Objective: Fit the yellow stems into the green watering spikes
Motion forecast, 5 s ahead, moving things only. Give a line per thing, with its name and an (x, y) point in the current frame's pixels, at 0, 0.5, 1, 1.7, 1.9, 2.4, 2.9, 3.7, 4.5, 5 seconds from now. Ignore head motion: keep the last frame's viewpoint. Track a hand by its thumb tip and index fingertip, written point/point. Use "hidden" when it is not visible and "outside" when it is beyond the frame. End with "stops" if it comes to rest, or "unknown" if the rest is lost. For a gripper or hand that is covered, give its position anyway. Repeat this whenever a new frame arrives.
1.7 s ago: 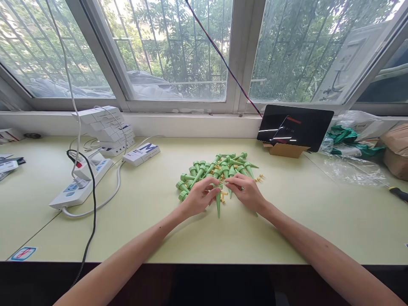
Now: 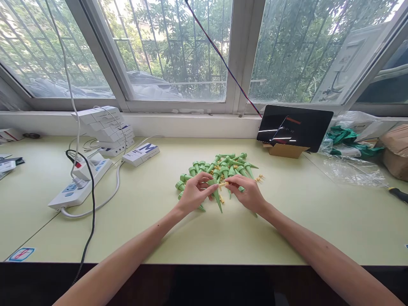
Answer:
left hand: (219, 186)/(213, 182) (219, 187)/(215, 182) (220, 189)/(216, 183) (220, 187)/(216, 179) (220, 188)/(216, 180) (221, 191)/(220, 180) stops
right hand: (228, 186)/(224, 184) (226, 188)/(223, 186) (226, 188)/(224, 190) (225, 190)/(223, 187) (225, 189)/(224, 190) (225, 189)/(223, 194) (225, 190)/(223, 188) (227, 186)/(225, 193) (227, 186)/(230, 197) (225, 189)/(224, 191)

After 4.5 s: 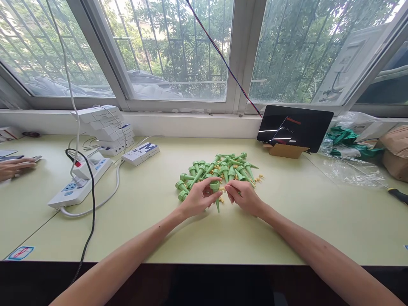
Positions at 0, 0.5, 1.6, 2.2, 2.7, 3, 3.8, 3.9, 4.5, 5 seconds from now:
right hand: (227, 186)/(229, 197) (225, 189)/(224, 190) (225, 190)/(224, 191) (227, 188)/(232, 199) (224, 190)/(223, 189) (225, 189)/(223, 192) (226, 188)/(232, 199) (226, 188)/(231, 199) (225, 189)/(226, 195) (225, 190)/(227, 197)

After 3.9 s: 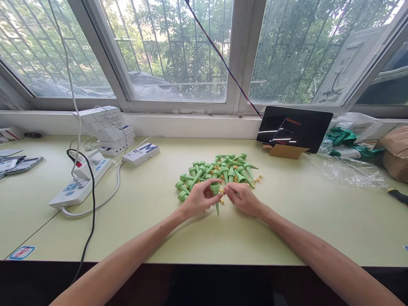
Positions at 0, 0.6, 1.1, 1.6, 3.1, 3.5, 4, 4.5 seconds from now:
green watering spike: (216, 196) (216, 196) (217, 197) (216, 197) (222, 200) (231, 200) (232, 204) (235, 205)
left hand: (224, 195)/(223, 185) (223, 196)/(222, 185) (224, 196)/(223, 185) (224, 197)/(223, 185) (225, 198)/(224, 195) (218, 185)/(219, 189) stops
right hand: (225, 188)/(231, 199) (224, 190)/(225, 196) (225, 190)/(227, 197) (225, 190)/(227, 198) (221, 201)/(217, 188) (227, 197)/(224, 190) (228, 199)/(231, 196) (232, 199)/(231, 195)

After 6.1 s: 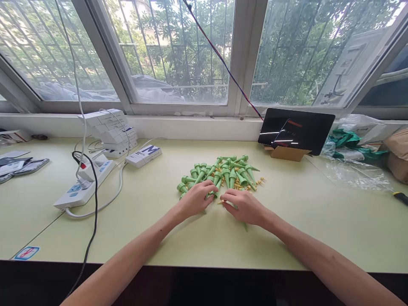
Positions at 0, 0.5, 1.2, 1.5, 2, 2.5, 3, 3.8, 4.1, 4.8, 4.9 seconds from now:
green watering spike: (212, 195) (213, 195) (216, 187) (218, 188) (219, 188) (215, 186) (215, 186) (212, 189) stops
small yellow stem: hidden hidden (222, 204) (222, 204) (222, 204) (222, 204) (220, 204) hidden hidden (225, 191) (226, 188)
left hand: (212, 195)/(218, 195) (210, 197)/(218, 196) (214, 186)/(218, 184) (214, 183)/(218, 182) (219, 194)/(222, 184) (213, 182)/(212, 180) (219, 190)/(214, 182) (218, 186)/(214, 180) (217, 186)/(214, 180) (216, 183)/(215, 176) (216, 183)/(216, 175)
right hand: (225, 204)/(222, 205) (226, 198)/(220, 196) (223, 199)/(221, 190) (223, 198)/(221, 192) (225, 196)/(221, 195) (224, 200)/(220, 194) (226, 203)/(224, 205) (230, 203)/(224, 206) (230, 203)/(224, 205) (230, 189)/(226, 193) (231, 188)/(227, 192)

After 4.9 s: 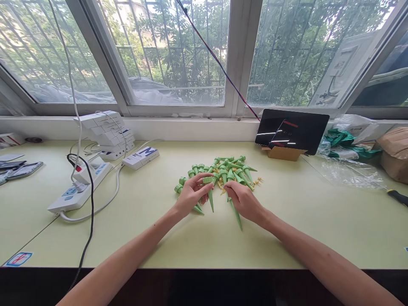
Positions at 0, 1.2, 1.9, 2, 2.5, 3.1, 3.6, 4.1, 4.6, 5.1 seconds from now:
green watering spike: (210, 192) (215, 195) stops
left hand: (213, 184)/(214, 176) (216, 189)/(219, 179) (217, 189)/(220, 181) (217, 189)/(220, 181) (217, 191)/(221, 182) (218, 194)/(222, 184) (217, 192)/(222, 184) stops

